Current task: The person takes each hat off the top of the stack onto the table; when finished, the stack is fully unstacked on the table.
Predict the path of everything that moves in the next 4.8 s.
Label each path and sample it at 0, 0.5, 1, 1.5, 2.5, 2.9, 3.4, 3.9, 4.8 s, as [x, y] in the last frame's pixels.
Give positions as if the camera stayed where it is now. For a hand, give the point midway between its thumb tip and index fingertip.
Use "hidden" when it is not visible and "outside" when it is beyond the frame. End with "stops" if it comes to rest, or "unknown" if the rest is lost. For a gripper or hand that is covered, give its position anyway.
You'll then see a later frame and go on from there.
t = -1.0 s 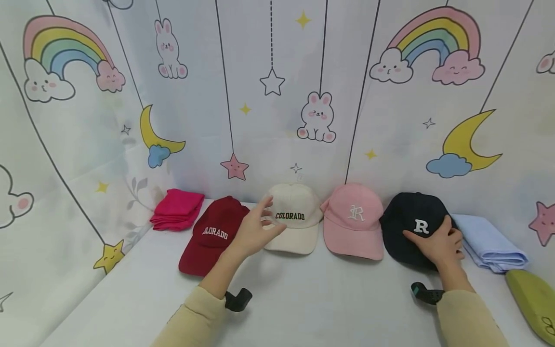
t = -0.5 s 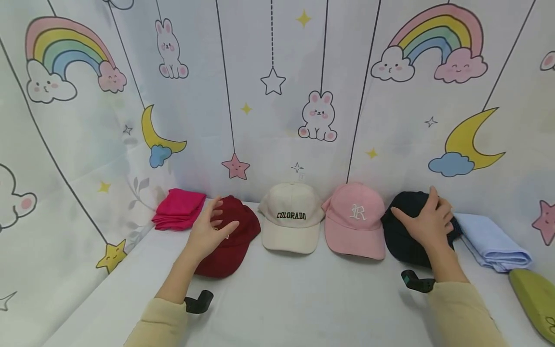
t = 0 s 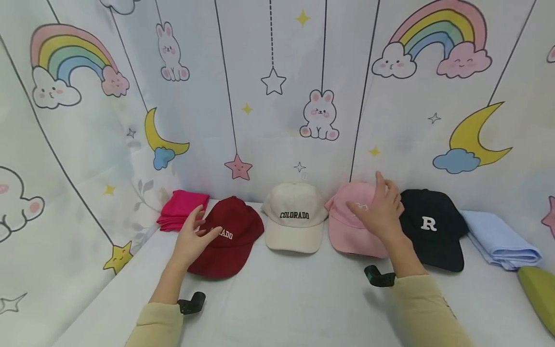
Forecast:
dark red Colorado cap: [226, 236] [226, 236] [226, 236] [226, 236] [222, 235] [221, 235] [225, 230] [229, 227] [233, 225]
left hand: [211, 217] [207, 225] [204, 230] [203, 232] [202, 237] [201, 238] [206, 234] [214, 237] [217, 235]
right hand: [365, 188] [304, 196] [260, 206] [245, 218] [237, 228] [237, 226] [242, 220] stops

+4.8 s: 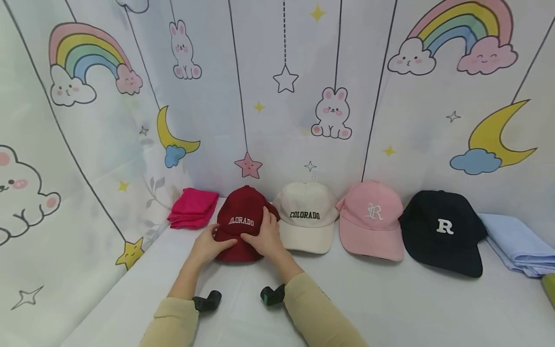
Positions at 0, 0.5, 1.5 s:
left hand: [227, 234] [226, 230] [233, 221]
right hand: [255, 221] [255, 213] [263, 213]

